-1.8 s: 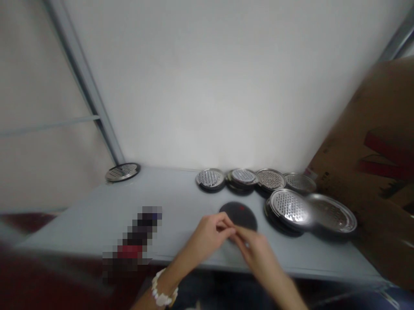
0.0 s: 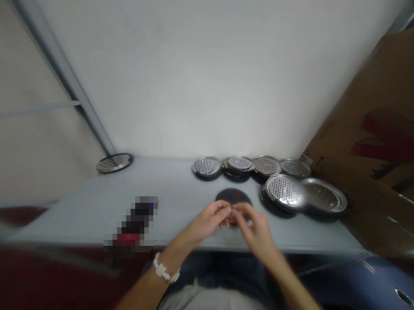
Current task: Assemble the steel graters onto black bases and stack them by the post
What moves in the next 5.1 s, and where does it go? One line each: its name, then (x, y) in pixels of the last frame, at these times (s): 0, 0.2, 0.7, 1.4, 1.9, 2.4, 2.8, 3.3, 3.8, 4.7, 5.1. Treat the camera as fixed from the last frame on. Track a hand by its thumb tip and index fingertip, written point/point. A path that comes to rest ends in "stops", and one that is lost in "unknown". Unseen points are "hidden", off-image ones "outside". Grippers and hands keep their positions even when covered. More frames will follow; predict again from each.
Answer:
left hand: (236, 210)/(233, 216) (234, 212)/(235, 216) (233, 217)/(235, 219) (234, 218)/(236, 220) (233, 213)/(232, 217) (237, 217)/(238, 218) (233, 218)/(234, 222) (232, 219)/(233, 223) (229, 213)/(231, 219) stops

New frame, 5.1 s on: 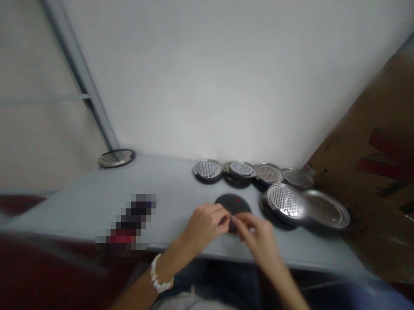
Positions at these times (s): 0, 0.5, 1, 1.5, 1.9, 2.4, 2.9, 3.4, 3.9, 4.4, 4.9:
left hand: (225, 218)/(226, 222) (226, 221)/(226, 225) (226, 220)/(226, 226) (231, 218)/(234, 221) (236, 221)/(235, 226) (234, 219)/(232, 222) (234, 219)/(232, 223) (232, 222)/(233, 223) (233, 224)/(233, 221) (234, 223)/(236, 228) (225, 218)/(227, 222)
right hand: (233, 218)/(231, 224) (236, 221)/(231, 223) (238, 226)/(235, 233) (241, 216)/(239, 224) (241, 218)/(236, 227) (240, 218)/(235, 226) (238, 218)/(233, 229) (241, 218)/(237, 230) (238, 220)/(234, 231) (229, 227)/(225, 217) (236, 225)/(232, 227)

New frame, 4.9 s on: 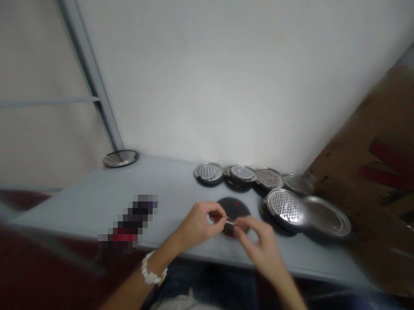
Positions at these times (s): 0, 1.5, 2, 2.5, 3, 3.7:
left hand: (225, 221)/(226, 224) (221, 224)/(223, 230) (222, 226)/(225, 232) (225, 229)/(226, 235) (224, 227)/(226, 234) (233, 231)/(234, 235)
right hand: (235, 228)/(232, 230) (232, 232)/(226, 235) (232, 231)/(228, 237) (236, 237)/(229, 239) (236, 237)/(225, 236) (239, 238)/(232, 233)

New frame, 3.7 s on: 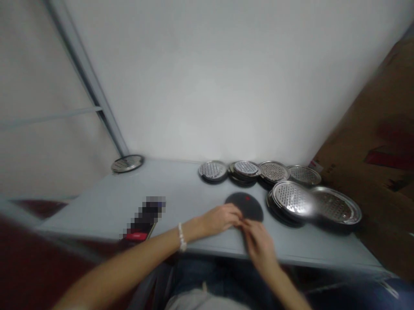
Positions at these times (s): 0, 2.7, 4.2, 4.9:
black round base with red dot: (244, 208) hidden (125, 160) (125, 160)
rimmed steel grater: (213, 169) (213, 169) (211, 192) (203, 189)
black round base: (213, 177) (213, 177) (231, 206) (240, 204)
right hand: (247, 232)/(240, 228) (244, 229)/(240, 226) (234, 220)/(237, 212) (240, 219)/(246, 211)

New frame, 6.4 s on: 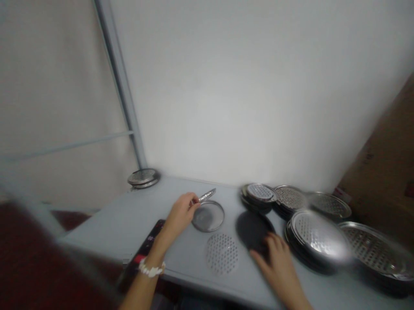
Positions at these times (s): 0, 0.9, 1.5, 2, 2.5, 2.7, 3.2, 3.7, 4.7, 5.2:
rimmed steel grater: (205, 197) (174, 201) (201, 198) (220, 212) (246, 227) stops
flat perforated steel disc: (222, 253) (222, 253) (222, 253) (222, 253) (222, 253) (222, 253) (220, 250) (211, 214) (212, 223) (211, 224)
left hand: (199, 204)/(199, 206) (166, 197)/(163, 190) (211, 212)/(216, 213) (220, 223)/(230, 226) (233, 237)/(239, 246) (225, 244)/(226, 234) (215, 262)/(218, 237) (208, 220)/(206, 203) (196, 238)/(209, 229) (197, 230)/(206, 220)
right hand: (253, 252)/(262, 242) (253, 252)/(262, 242) (253, 251)/(262, 243) (254, 251)/(262, 243) (253, 254)/(255, 235) (253, 251)/(258, 235) (254, 251)/(257, 238) (254, 251)/(259, 242) stops

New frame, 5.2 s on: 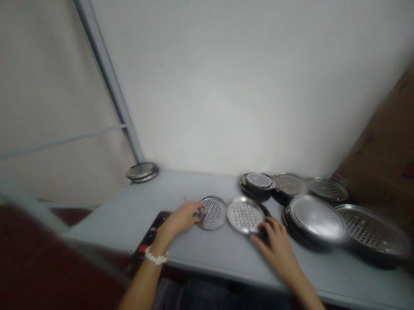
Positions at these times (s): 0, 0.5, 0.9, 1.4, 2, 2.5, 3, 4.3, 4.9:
rimmed steel grater: (245, 214) (245, 214) (245, 214) (242, 214) (221, 195) (211, 210) (213, 214) (214, 225) (214, 225)
black round base: (254, 221) (254, 221) (254, 221) (254, 221) (254, 221) (254, 221) (253, 220) (249, 222) (245, 225)
steel ring: (211, 213) (211, 213) (212, 214) (212, 216) (212, 216) (212, 216) (214, 220) (213, 230) (212, 231)
left hand: (198, 220)/(206, 209) (208, 233)/(210, 212) (206, 233)/(210, 215) (222, 227)/(230, 214) (210, 195)/(212, 197) (193, 202)/(197, 203) (202, 209)/(200, 207) (205, 214)/(205, 212) (203, 213)/(203, 212)
right hand: (254, 236)/(258, 228) (254, 236)/(258, 228) (253, 236)/(258, 228) (254, 236)/(257, 221) (255, 234)/(257, 223) (254, 234)/(257, 223) (252, 237)/(255, 223) (237, 244)/(236, 225) (253, 245)/(249, 238)

